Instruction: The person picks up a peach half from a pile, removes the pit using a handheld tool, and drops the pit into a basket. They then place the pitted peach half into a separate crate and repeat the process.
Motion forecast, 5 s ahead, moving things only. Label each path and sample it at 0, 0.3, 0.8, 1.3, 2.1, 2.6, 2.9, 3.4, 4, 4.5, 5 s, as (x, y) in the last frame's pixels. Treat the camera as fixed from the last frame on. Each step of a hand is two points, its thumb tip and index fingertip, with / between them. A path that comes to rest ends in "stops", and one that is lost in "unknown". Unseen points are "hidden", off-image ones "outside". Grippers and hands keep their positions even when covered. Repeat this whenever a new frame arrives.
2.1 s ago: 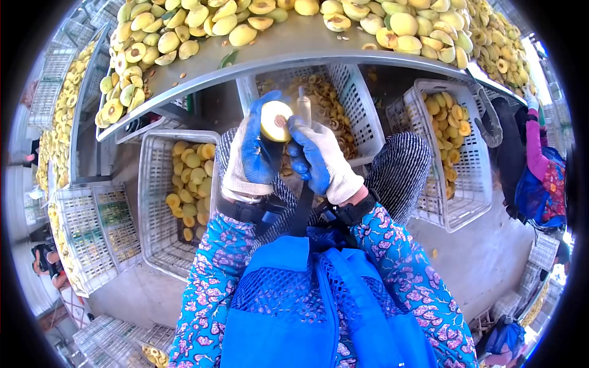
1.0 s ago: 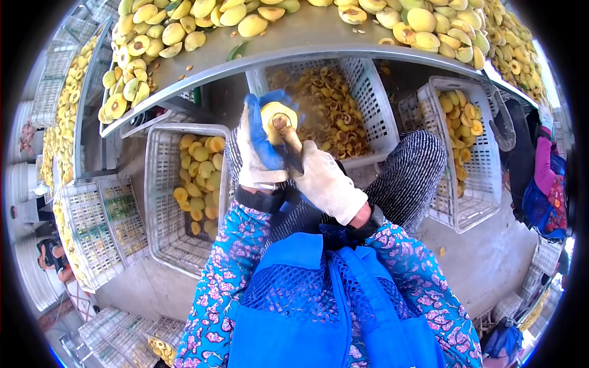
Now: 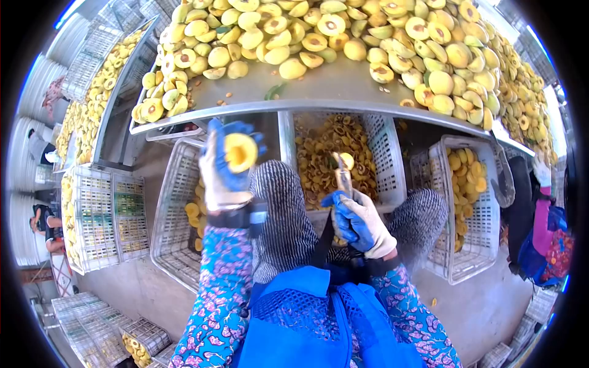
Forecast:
metal pitting tool: (343, 179) (344, 198) (335, 178) (345, 162) (313, 182) (317, 200) (338, 187) (345, 186) (346, 177) (333, 169) (322, 181)
yellow peach half: (219, 57) (219, 57) (224, 69) (232, 90) (305, 162) (320, 178) (296, 153) hidden hidden hidden hidden
yellow peach half: (214, 73) (214, 73) (214, 73) (214, 73) (214, 73) (214, 73) (214, 73) (214, 73) (229, 72) (304, 146) (315, 163)
left hand: (215, 127)/(236, 124) (194, 117)/(189, 114) (218, 79)/(207, 83) (216, 95)/(232, 84) (292, 142)/(307, 139) (320, 147)/(326, 156) (272, 123)/(300, 127) (195, 105)/(190, 102) (235, 70)/(232, 68) (273, 125)/(301, 123) (294, 140)/(316, 141)
right hand: (339, 195)/(328, 204) (347, 209)/(353, 204) (330, 187)/(341, 187) (338, 178)/(341, 182) (310, 208)/(324, 201) (320, 214)/(309, 230) (351, 203)/(331, 217) (340, 196)/(344, 200) (340, 188)/(342, 193) (329, 190)/(342, 185) (319, 205)/(332, 201)

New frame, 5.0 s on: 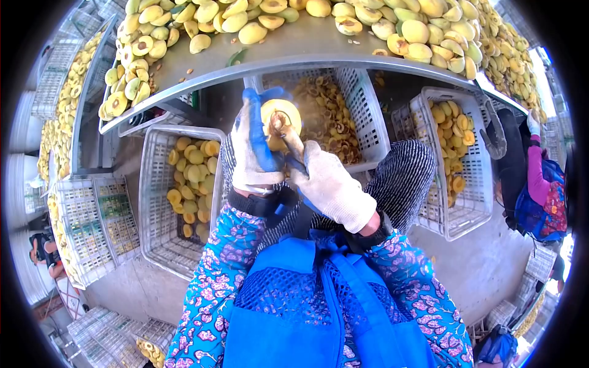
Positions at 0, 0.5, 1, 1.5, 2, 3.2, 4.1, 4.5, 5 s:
metal pitting tool: (292, 140) (298, 161) (296, 166) (288, 162) (292, 165) (311, 127) (319, 122) (319, 122) (297, 104)
yellow peach half: (281, 121) (289, 142) (297, 140) (287, 139) (298, 143) (187, 132) hidden hidden hidden
yellow peach half: (200, 43) (200, 43) (200, 43) (200, 43) (200, 43) (200, 43) hidden hidden (230, 82)
left hand: (252, 99)/(279, 97) (286, 99)/(300, 112) (292, 108)/(293, 115) (269, 108)/(285, 116) (293, 110)/(296, 115) (155, 119)/(174, 110) (194, 33)/(187, 34) (209, 50)/(200, 42) (201, 77)/(222, 65)
right hand: (291, 166)/(306, 160) (297, 180)/(292, 192) (286, 182)/(290, 187) (289, 180)/(280, 196) (294, 182)/(285, 198) (310, 145)/(297, 156) (313, 137)/(326, 138) (315, 137)/(324, 138) (292, 130)/(302, 130)

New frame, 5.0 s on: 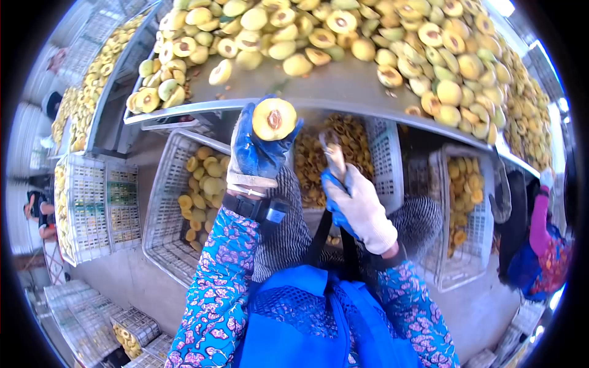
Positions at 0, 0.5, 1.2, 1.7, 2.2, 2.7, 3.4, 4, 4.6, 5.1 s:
metal pitting tool: (334, 156) (310, 183) (329, 185) (340, 188) (347, 169) (346, 146) (335, 166) (337, 179) (310, 187) (318, 206)
yellow peach half: (274, 119) (302, 162) (303, 155) hidden hidden hidden hidden hidden hidden hidden
yellow peach half: (220, 72) (220, 72) (220, 72) (220, 72) (263, 111) (304, 152) (300, 184) (300, 180) (304, 179) (320, 198)
left hand: (249, 108)/(271, 100) (277, 129)/(300, 137) (277, 123)/(302, 128) (190, 123)/(182, 117) (234, 91)/(224, 81) (320, 147)/(306, 130) (323, 165)/(314, 158) (284, 153)/(299, 142) (281, 144)/(303, 145) (308, 148)/(319, 156)
right hand: (326, 182)/(333, 181) (305, 210)/(320, 204) (341, 204)/(321, 218) (334, 199)/(343, 200) (343, 181)/(342, 180) (330, 160)/(331, 164) (331, 180)/(337, 174) (326, 195)/(331, 193) (304, 206)/(316, 204) (313, 221)/(305, 235)

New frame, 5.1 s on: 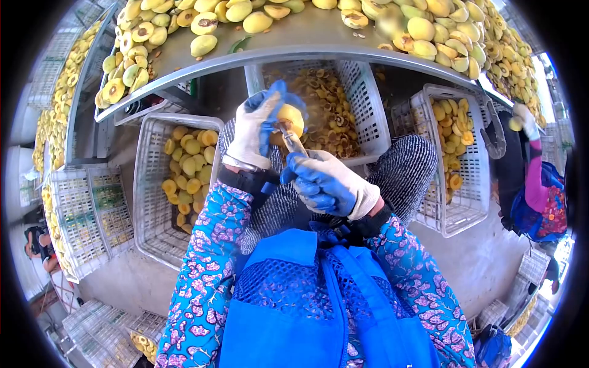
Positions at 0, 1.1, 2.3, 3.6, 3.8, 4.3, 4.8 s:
metal pitting tool: (294, 145) (326, 135) (316, 116) (352, 105) (322, 133) (295, 135) (307, 149)
yellow peach half: (204, 23) (204, 23) (290, 110) (290, 122) (283, 116) (285, 117) (303, 125)
left hand: (274, 88)/(288, 97) (172, 59)/(162, 56) (254, 89)/(292, 84) (262, 100)/(290, 100) (251, 97)/(282, 92) (270, 95)/(285, 93) (294, 97)/(299, 105)
right hand: (291, 162)/(285, 180) (323, 145)/(331, 138) (302, 122)/(299, 134) (332, 120)/(333, 121) (314, 152)/(324, 149) (290, 157)/(302, 156) (296, 172)/(297, 176)

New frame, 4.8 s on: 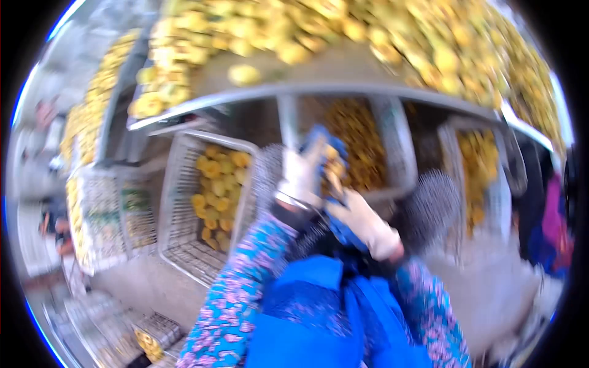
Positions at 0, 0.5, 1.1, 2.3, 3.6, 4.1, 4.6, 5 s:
metal pitting tool: (335, 184) (327, 195) (324, 198) (350, 166) (366, 141) (352, 134) (326, 151) (336, 131)
yellow peach half: (332, 162) (329, 164) (329, 173) (232, 145) hidden hidden hidden hidden
yellow peach half: (244, 75) (244, 75) (244, 75) (244, 75) (248, 73) (266, 108) (300, 136) (314, 164)
left hand: (326, 135)/(330, 142) (329, 135)/(339, 152) (330, 133)/(340, 157) (221, 132)/(229, 118) (259, 76)/(243, 62) (234, 91)/(261, 82) (275, 120)/(304, 109) (314, 151)/(320, 136)
right hand: (322, 205)/(323, 209) (335, 205)/(327, 222) (332, 206)/(324, 222) (345, 179)/(352, 178) (360, 157)/(368, 152) (344, 156)/(349, 157) (314, 168)/(323, 170) (330, 154)/(342, 151)

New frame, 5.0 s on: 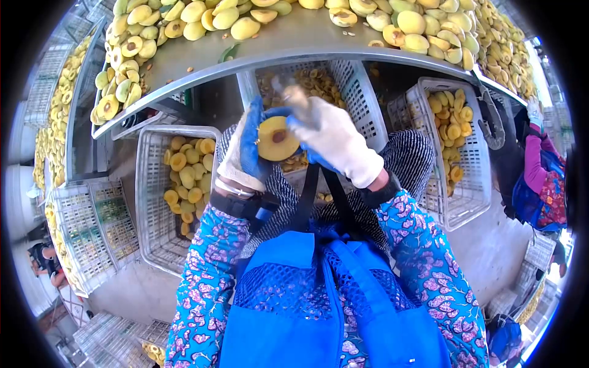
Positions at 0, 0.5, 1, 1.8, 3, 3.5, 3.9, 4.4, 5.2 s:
metal pitting tool: (296, 99) (293, 140) (296, 150) (290, 158) (315, 127) (321, 133) (322, 129) (335, 128) (317, 97)
yellow peach half: (277, 138) (277, 125) (293, 126) (296, 135) hidden hidden hidden hidden hidden
yellow peach half: hidden hidden hidden hidden hidden hidden (242, 25) (252, 17) (286, 103)
left hand: (273, 122)/(280, 106) (246, 102)/(273, 99) (278, 97)/(286, 105) (278, 100)/(294, 111) (239, 3)/(217, 13) (252, 16)/(239, 17) (246, 23)/(234, 24) (262, 17)/(253, 10) (251, 87)/(274, 79)
right hand: (292, 123)/(306, 119) (290, 161)/(306, 156) (289, 171)/(301, 168) (302, 164)/(295, 182) (313, 142)/(319, 142) (318, 147)/(323, 151) (318, 144)/(321, 149) (328, 141)/(329, 140) (302, 111)/(307, 124)

